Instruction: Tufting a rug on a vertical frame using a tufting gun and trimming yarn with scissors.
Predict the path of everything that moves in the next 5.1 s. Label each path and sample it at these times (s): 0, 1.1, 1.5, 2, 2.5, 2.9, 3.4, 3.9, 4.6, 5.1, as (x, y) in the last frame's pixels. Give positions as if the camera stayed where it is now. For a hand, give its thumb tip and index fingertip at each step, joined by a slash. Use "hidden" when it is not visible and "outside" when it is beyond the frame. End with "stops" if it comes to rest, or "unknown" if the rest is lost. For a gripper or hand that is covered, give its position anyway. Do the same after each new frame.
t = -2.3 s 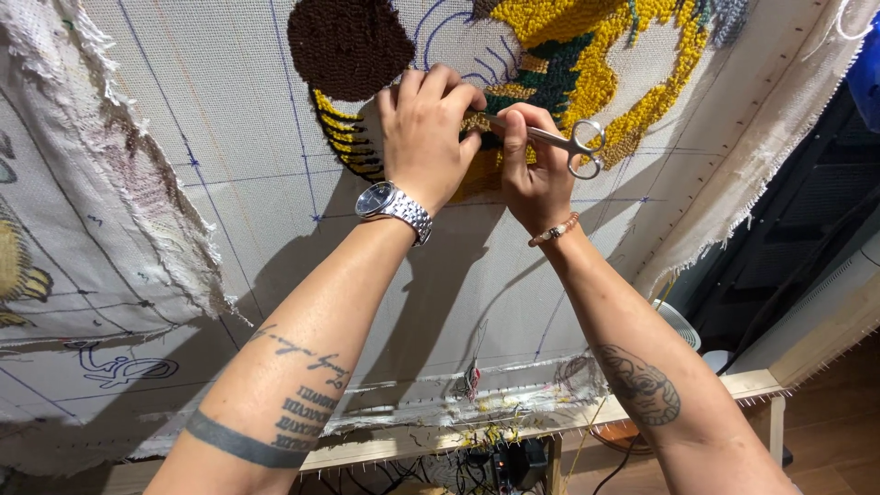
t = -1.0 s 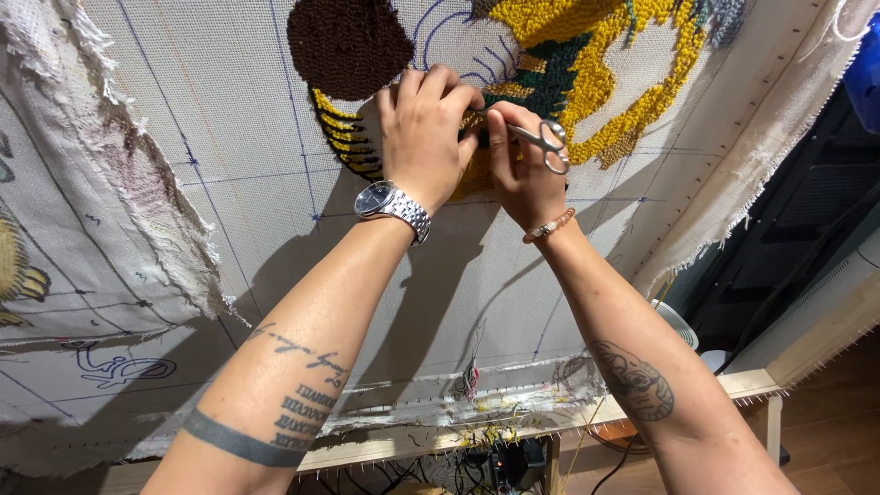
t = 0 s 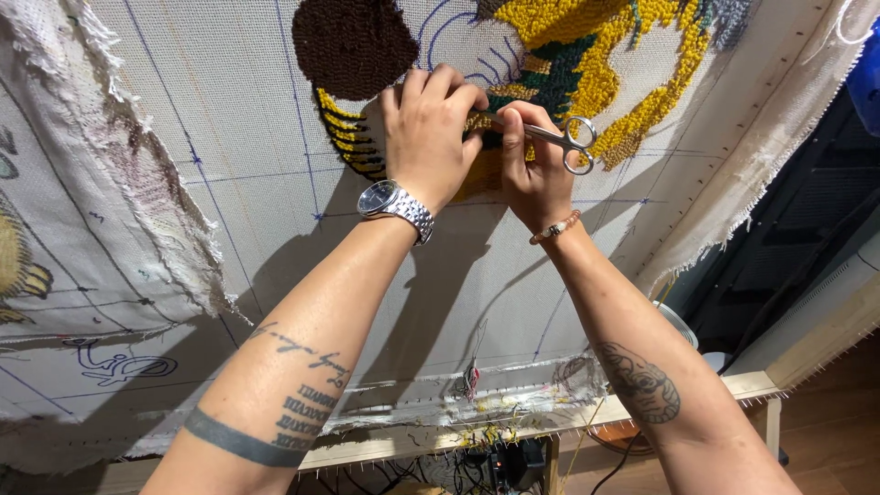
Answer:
left hand: (475, 132)/(482, 108) (475, 135)/(482, 109) (477, 133)/(482, 109) (478, 132)/(482, 110) (480, 127)/(484, 108) (486, 121)/(484, 108) (483, 121)/(483, 110) (482, 106)/(480, 111) stops

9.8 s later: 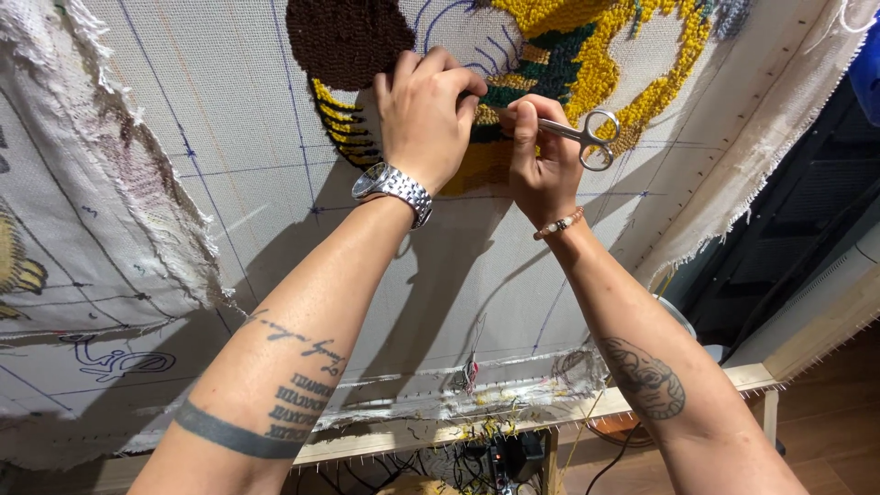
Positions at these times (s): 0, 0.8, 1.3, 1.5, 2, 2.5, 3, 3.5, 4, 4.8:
small metal scissors: (561, 129) (555, 132) (549, 128) (533, 130) (540, 129) (551, 130) (551, 130) (610, 118) (612, 188) (446, 403)
left hand: (474, 96)/(481, 95) (475, 98)/(482, 94) (475, 99)/(481, 96) (475, 100)/(480, 94) (474, 100)/(481, 94) (478, 96)/(483, 96) (480, 98)/(482, 95) (492, 98)/(488, 86) (503, 157)/(481, 90) (423, 284)/(421, 249)
right hand: (527, 111)/(511, 111) (518, 113)/(504, 111) (513, 109)/(498, 111) (502, 113)/(495, 106) (506, 112)/(496, 107) (516, 111)/(501, 112) (513, 108)/(500, 113) (587, 98)/(556, 116) (583, 184)/(572, 191) (456, 416)/(454, 407)

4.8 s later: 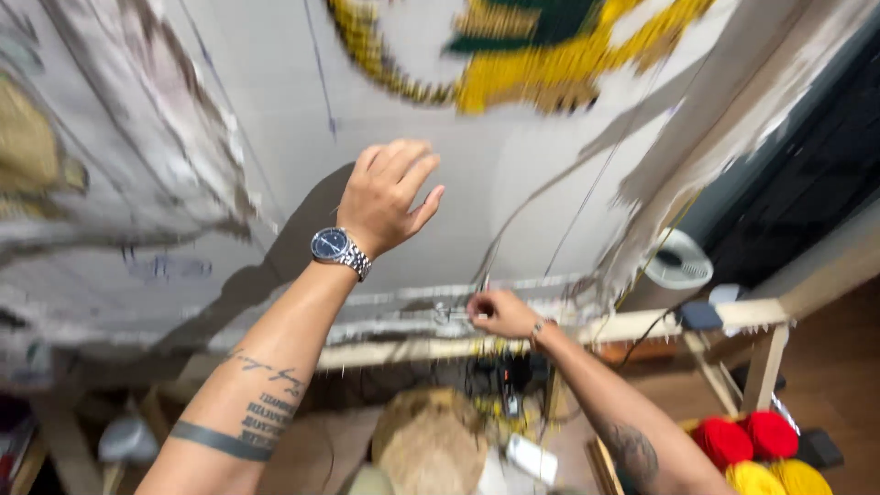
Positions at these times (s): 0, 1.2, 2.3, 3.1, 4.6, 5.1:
left hand: (442, 191)/(441, 156) (469, 242)/(472, 203) unknown
right hand: (470, 325)/(468, 318) (502, 275)/(503, 264) outside unknown

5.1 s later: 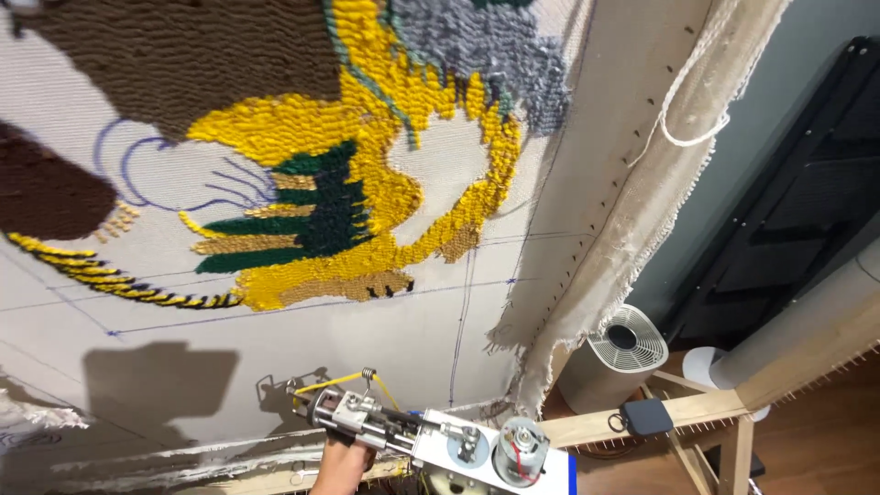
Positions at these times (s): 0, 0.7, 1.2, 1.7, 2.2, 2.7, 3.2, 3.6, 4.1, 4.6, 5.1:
blue and silver tufting gun: hidden (455, 425) (414, 465) (428, 453) (424, 478) (445, 479) (447, 475) outside outside outside outside

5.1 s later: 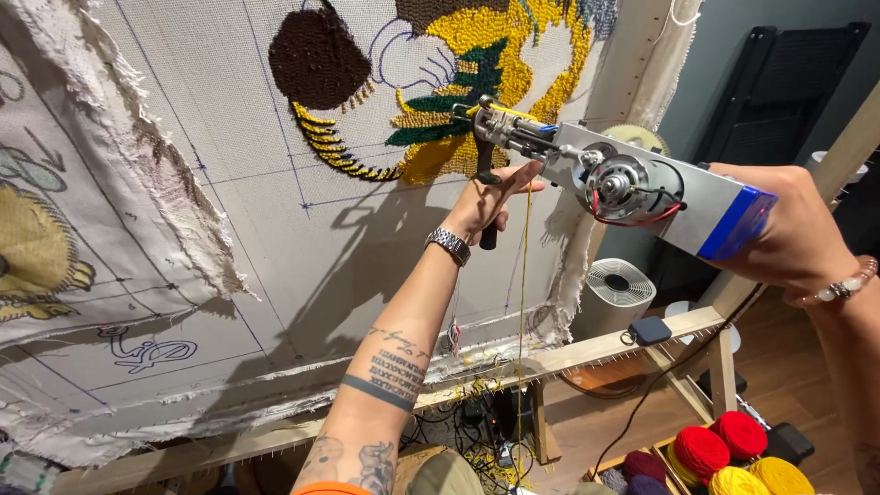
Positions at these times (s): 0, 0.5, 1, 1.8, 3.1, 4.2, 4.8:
blue and silver tufting gun: (605, 176) (583, 172) (574, 164) (515, 164) (540, 159) (521, 157) (518, 156)
left hand: (530, 164)/(536, 167) (502, 167)/(519, 169) (498, 170)/(515, 161) (464, 181)/(469, 183) (458, 169)/(471, 166) (445, 169)/(466, 164) (451, 170)/(459, 163)
right hand: (692, 234)/(705, 219) (678, 223)/(712, 214) (662, 221)/(679, 206) (588, 219)/(574, 160) (603, 213)/(607, 197) (583, 217)/(571, 161) (582, 211)/(572, 163)

